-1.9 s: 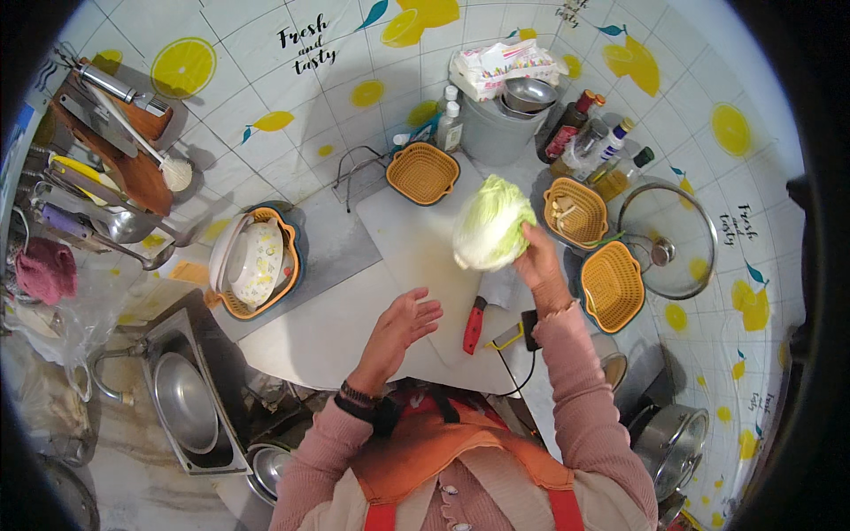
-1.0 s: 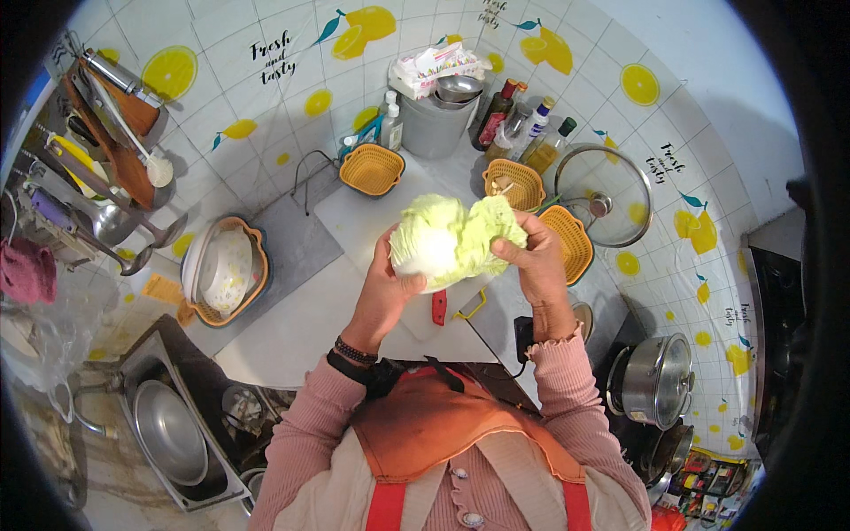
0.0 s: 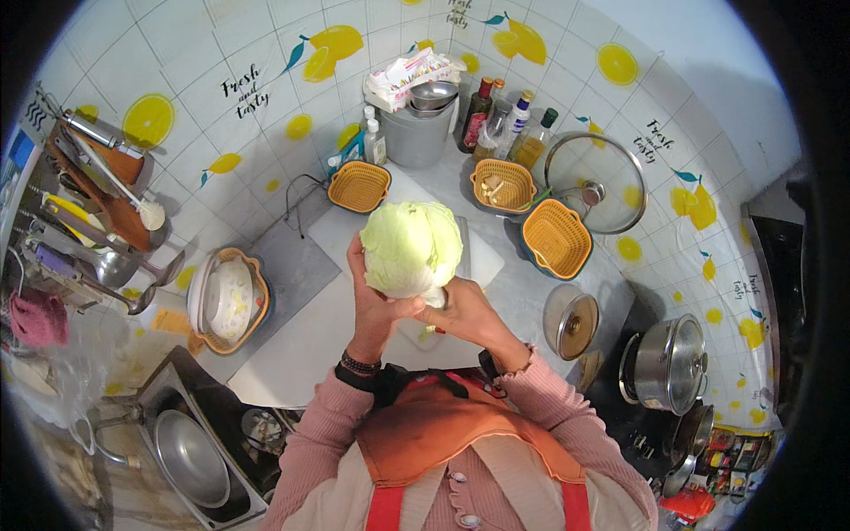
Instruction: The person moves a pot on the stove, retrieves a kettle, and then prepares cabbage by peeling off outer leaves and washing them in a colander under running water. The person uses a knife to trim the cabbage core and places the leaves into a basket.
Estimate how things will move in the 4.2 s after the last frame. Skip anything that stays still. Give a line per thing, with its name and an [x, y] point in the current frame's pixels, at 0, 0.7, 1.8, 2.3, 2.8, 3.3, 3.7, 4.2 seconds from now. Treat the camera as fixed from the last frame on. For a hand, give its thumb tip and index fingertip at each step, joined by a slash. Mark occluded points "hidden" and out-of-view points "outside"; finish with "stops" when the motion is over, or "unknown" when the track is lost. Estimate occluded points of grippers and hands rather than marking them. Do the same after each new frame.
napa cabbage head: [410, 248] [365, 264] [372, 292] [368, 301] [302, 312] [240, 381] [249, 387] [269, 361]
large orange colander with blue basin: [556, 239] [556, 239] [556, 239] [556, 237] [431, 275] [309, 335] stops
cabbage leaf: [430, 316] [404, 333] [542, 224] [328, 339] stops
green onion piece: hidden hidden hidden hidden [449, 305] [449, 305] [423, 293] [389, 277]
left hand: [424, 300]/[372, 230] [324, 283]/[369, 253] [328, 305]/[369, 282] [327, 314]/[364, 288] [260, 344]/[300, 300] [220, 422]/[237, 368] [225, 428]/[243, 374] [241, 393]/[268, 348]
right hand: [409, 311]/[413, 282] [389, 332]/[384, 319] [564, 228]/[573, 224] [542, 273]/[545, 269] [460, 332]/[456, 322] [376, 355]/[367, 346] [363, 335]/[362, 332] [401, 289]/[405, 288]

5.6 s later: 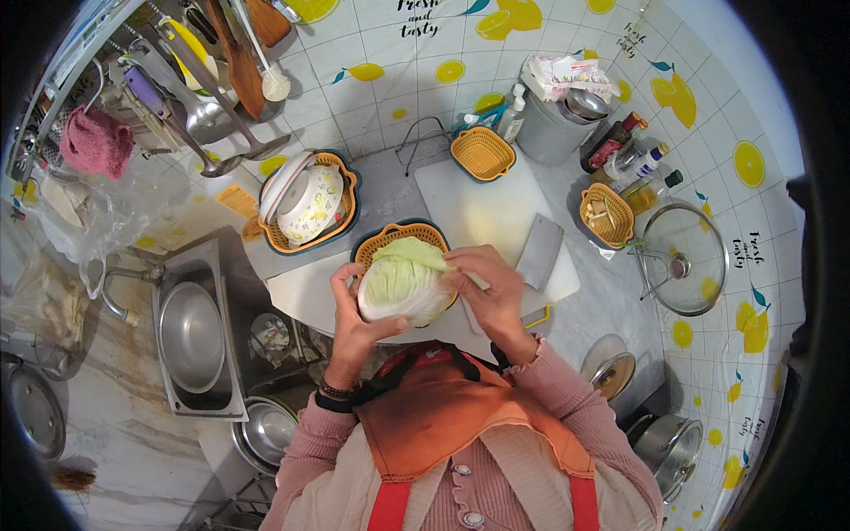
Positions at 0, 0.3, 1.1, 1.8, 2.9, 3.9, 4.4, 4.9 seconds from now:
napa cabbage head: [405, 283] [401, 291] [397, 241] [371, 254] [391, 276] [374, 271] [360, 274] [361, 248]
cabbage leaf: hidden [456, 253] [437, 291] [414, 326] hidden hidden hidden hidden
left hand: [407, 319]/[366, 264] [355, 304]/[374, 270] [385, 257]/[373, 228] [323, 257]/[365, 237] [387, 308]/[366, 243] [320, 265]/[363, 248] [318, 271]/[349, 250] [320, 248]/[346, 226]
right hand: [447, 276]/[451, 255] [482, 218]/[474, 226] [424, 257]/[426, 242] [393, 324]/[387, 320] [422, 266]/[425, 239] [433, 267]/[431, 217] [410, 287]/[421, 249] [432, 282]/[447, 254]

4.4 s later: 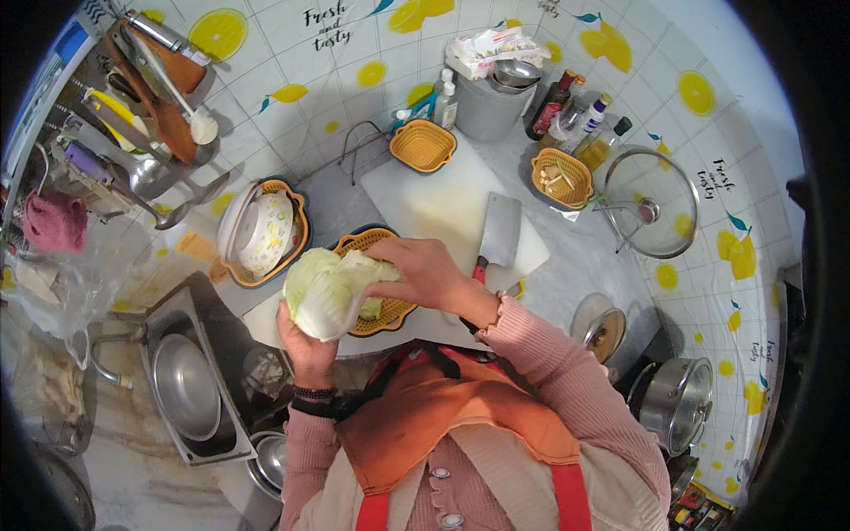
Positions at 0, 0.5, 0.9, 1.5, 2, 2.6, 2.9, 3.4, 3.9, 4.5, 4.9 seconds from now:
napa cabbage head: [323, 292] [317, 267] [332, 270] [286, 286] [311, 295] [358, 298] [350, 296] [346, 295] [345, 288] [361, 277] [459, 270]
cabbage leaf: [368, 272] [379, 278] [381, 303] [383, 308] [366, 305] hidden hidden hidden hidden hidden hidden
left hand: [281, 298]/[307, 271] [276, 276]/[299, 249] [292, 277]/[307, 252] [255, 296]/[291, 258] [299, 321]/[282, 279] [347, 337]/[341, 276] [363, 345]/[323, 270] [368, 349]/[315, 270] [371, 357]/[304, 255] [383, 311]/[323, 249] [470, 300]/[444, 243]
right hand: [369, 294]/[371, 256] [388, 286]/[396, 254] [366, 317]/[366, 293] [368, 306]/[364, 305] [360, 300]/[348, 267] [383, 276]/[358, 248] [377, 285]/[364, 245] [390, 300]/[375, 246] [400, 272]/[380, 246] [410, 260]/[391, 268] [470, 270]/[490, 251]

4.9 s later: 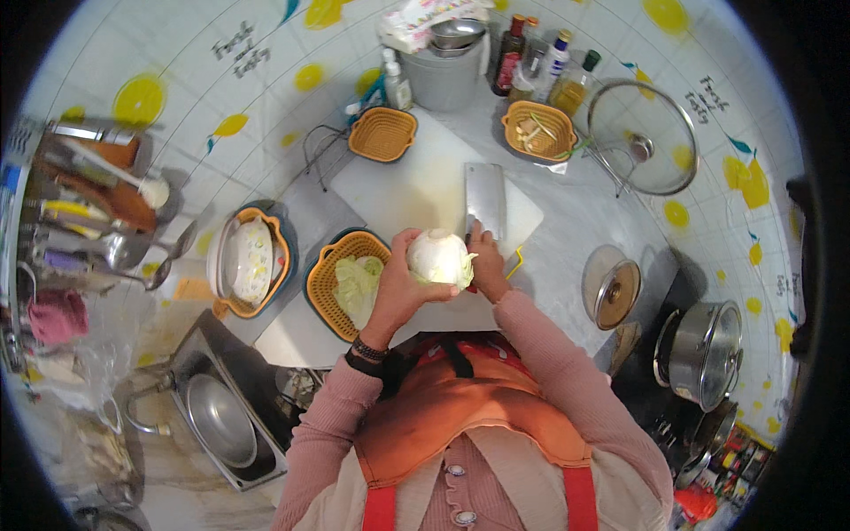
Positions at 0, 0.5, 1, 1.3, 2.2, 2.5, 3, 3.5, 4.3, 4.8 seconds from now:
napa cabbage head: [438, 260] [463, 259] [466, 262] [466, 263] [461, 257] [464, 260] [403, 258] [347, 286] [316, 314] [320, 316]
red-handled cleaver: [485, 210] [518, 226] [506, 249] [501, 245] [522, 228] [511, 213] [463, 213] [448, 230] stops
left hand: [456, 290]/[418, 234] [469, 285]/[463, 239] [476, 284]/[473, 244] [475, 284]/[474, 245] [472, 281]/[453, 235] [469, 267]/[451, 234] [350, 243]/[388, 224] [292, 300]/[328, 261] [286, 333]/[301, 284] [286, 314]/[316, 292]
right hand: [463, 249]/[480, 224] [514, 265]/[521, 255] [525, 295]/[532, 295] [520, 289]/[527, 293] [523, 268]/[529, 268] [523, 262]/[528, 246] [466, 256]/[465, 222] [373, 292]/[360, 254] [358, 276]/[353, 258] [352, 318]/[316, 313]

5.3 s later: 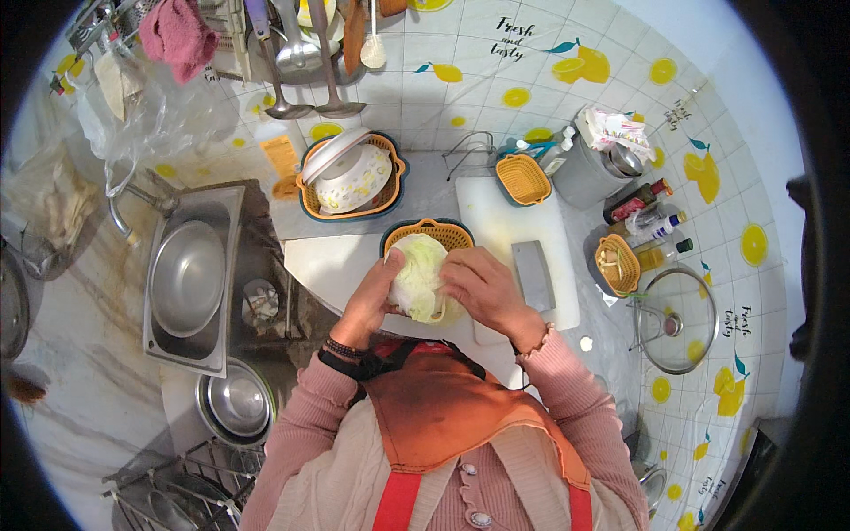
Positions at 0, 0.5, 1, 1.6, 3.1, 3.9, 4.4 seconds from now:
napa cabbage head: [420, 276] [431, 281] [422, 260] [431, 277] [385, 250] [428, 252] [419, 265]
left hand: [395, 247]/[415, 254] [416, 272]/[413, 253] [397, 253]/[389, 229] [424, 328]/[418, 246] [380, 251]/[371, 230] [404, 276]/[396, 227] [376, 263]/[409, 239]
right hand: [451, 288]/[442, 272] [456, 278]/[457, 269] [452, 266]/[460, 251] [452, 317]/[450, 247] [456, 252]/[472, 251] [452, 249]/[443, 219] [485, 229]/[467, 224]

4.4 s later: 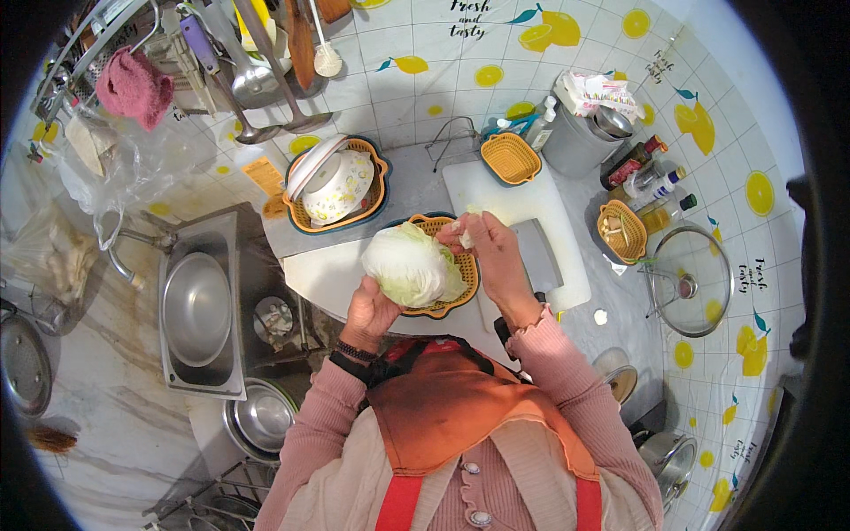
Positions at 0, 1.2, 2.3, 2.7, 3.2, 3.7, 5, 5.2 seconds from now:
napa cabbage head: [410, 265] [411, 248] [409, 249] [399, 250] [399, 263] [410, 251] [416, 247] [410, 258]
cabbage leaf: hidden hidden hidden [444, 266] [454, 251] hidden hidden hidden
left hand: [364, 272]/[398, 240] [400, 255]/[381, 234] [407, 264]/[376, 231] [397, 266]/[362, 233] [357, 256]/[391, 247] [366, 251]/[390, 243] [412, 263]/[389, 225] [402, 268]/[388, 234]
right hand: [470, 219]/[452, 216] [428, 280]/[457, 218] [425, 265]/[448, 242] [436, 272]/[441, 250] [464, 258]/[460, 242] [412, 272]/[419, 235] [442, 260]/[440, 236] [451, 260]/[443, 237]

